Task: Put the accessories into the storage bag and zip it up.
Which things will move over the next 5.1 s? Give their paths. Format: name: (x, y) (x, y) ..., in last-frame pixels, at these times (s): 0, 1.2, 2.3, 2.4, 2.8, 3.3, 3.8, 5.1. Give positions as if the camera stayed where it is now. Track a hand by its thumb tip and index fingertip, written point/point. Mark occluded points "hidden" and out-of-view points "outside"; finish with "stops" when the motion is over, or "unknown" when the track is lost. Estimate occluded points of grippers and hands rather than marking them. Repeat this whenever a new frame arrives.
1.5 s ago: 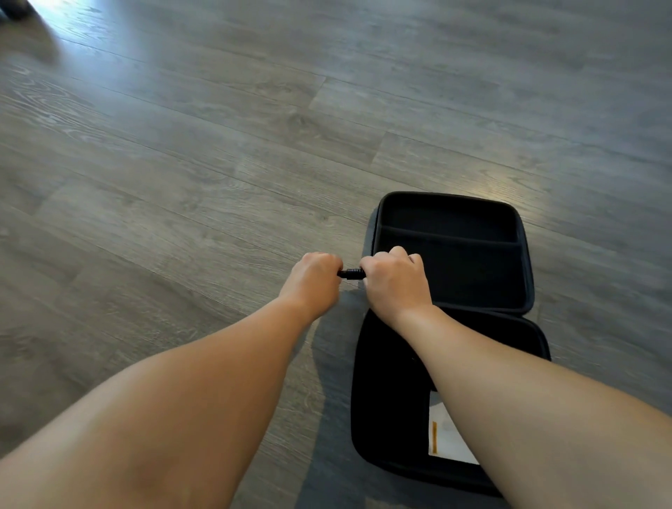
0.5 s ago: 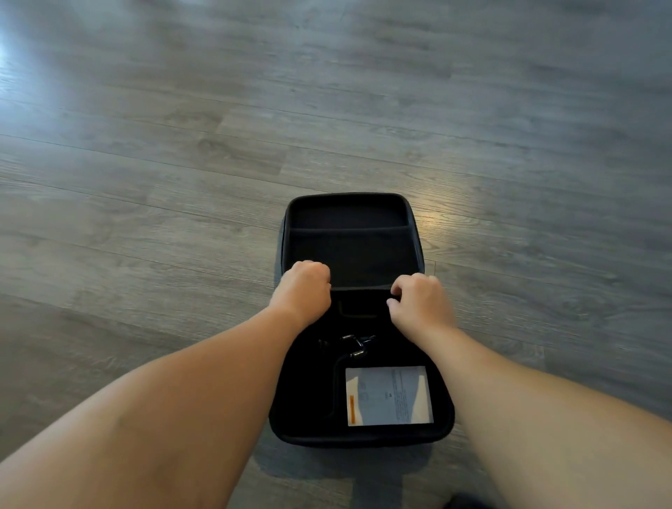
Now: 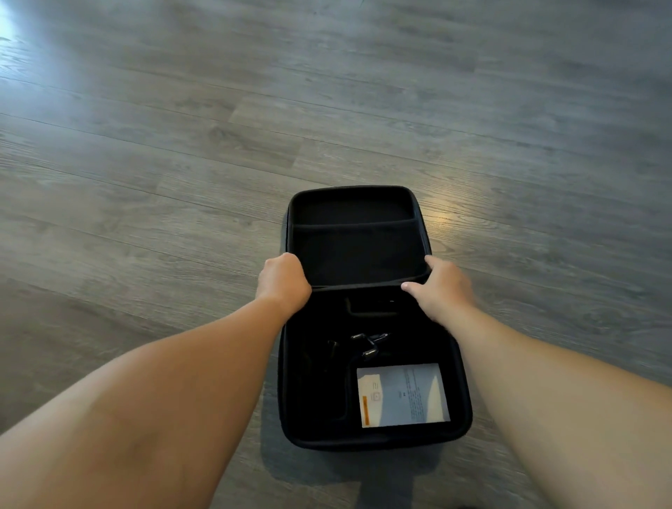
grey DRAX zippered storage case: (368, 318) (353, 251) (351, 289) (349, 287) (352, 279) (356, 277) (366, 271) (352, 252)
left hand: (286, 283)/(291, 285) (271, 225)/(285, 208) (278, 298)/(273, 280) (278, 296)/(271, 269) (277, 273)/(274, 263) (260, 254)/(286, 239) (275, 241)/(302, 220) (251, 292)/(253, 291)
right hand: (405, 283)/(428, 255) (448, 178)/(419, 191) (401, 303)/(415, 254) (398, 306)/(417, 251) (341, 286)/(338, 244) (317, 355)/(285, 286) (335, 342)/(313, 282) (282, 299)/(290, 237)

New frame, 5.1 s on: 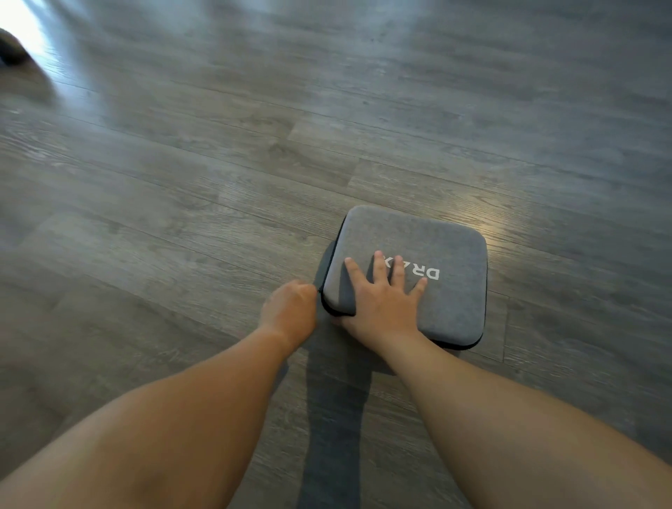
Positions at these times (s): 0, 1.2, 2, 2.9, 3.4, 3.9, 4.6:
grey DRAX zippered storage case: (410, 275) (368, 264) (363, 252) (359, 254) (343, 255) (344, 259) (351, 262)
left hand: (308, 306)/(309, 305) (315, 312)/(311, 321) (306, 307)/(300, 319) (284, 309)/(281, 324) (290, 314)/(290, 320) (283, 316)/(277, 329) (294, 335)/(282, 349)
right hand: (337, 317)/(351, 256) (343, 334)/(374, 283) (347, 319)/(358, 263) (344, 318)/(363, 266) (332, 336)/(335, 283) (341, 335)/(338, 281) (349, 323)/(365, 266)

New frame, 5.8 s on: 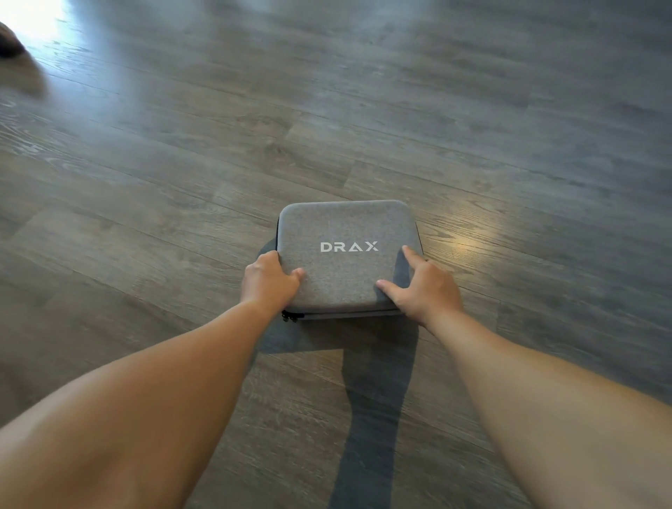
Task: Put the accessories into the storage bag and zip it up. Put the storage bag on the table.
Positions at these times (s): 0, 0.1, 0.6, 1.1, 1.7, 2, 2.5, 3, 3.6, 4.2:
grey DRAX zippered storage case: (350, 257) (357, 249) (486, 96) hidden hidden hidden hidden hidden hidden hidden
left hand: (302, 266)/(286, 271) (307, 260)/(292, 264) (398, 92)/(364, 86) unknown
right hand: (378, 280)/(409, 244) (385, 274)/(417, 238) (576, 127)/(604, 97) unknown

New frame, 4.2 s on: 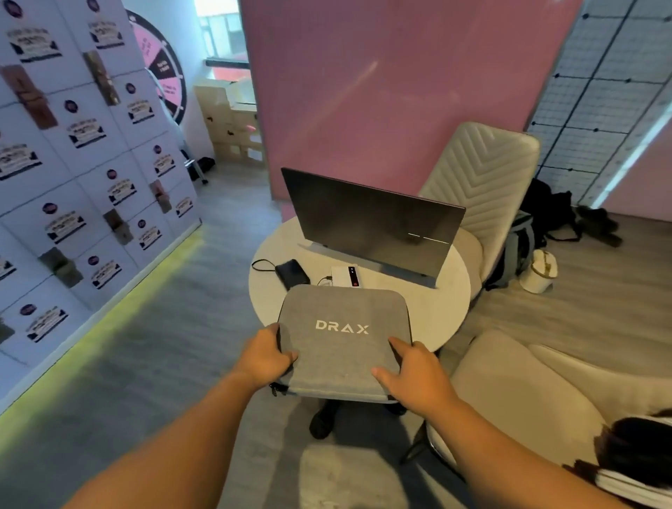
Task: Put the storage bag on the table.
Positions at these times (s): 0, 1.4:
grey DRAX zippered storage case: (342, 342) (330, 319)
left hand: (297, 352)/(290, 331) (294, 234)/(290, 249)
right hand: (372, 366)/(387, 337) (352, 242)/(359, 276)

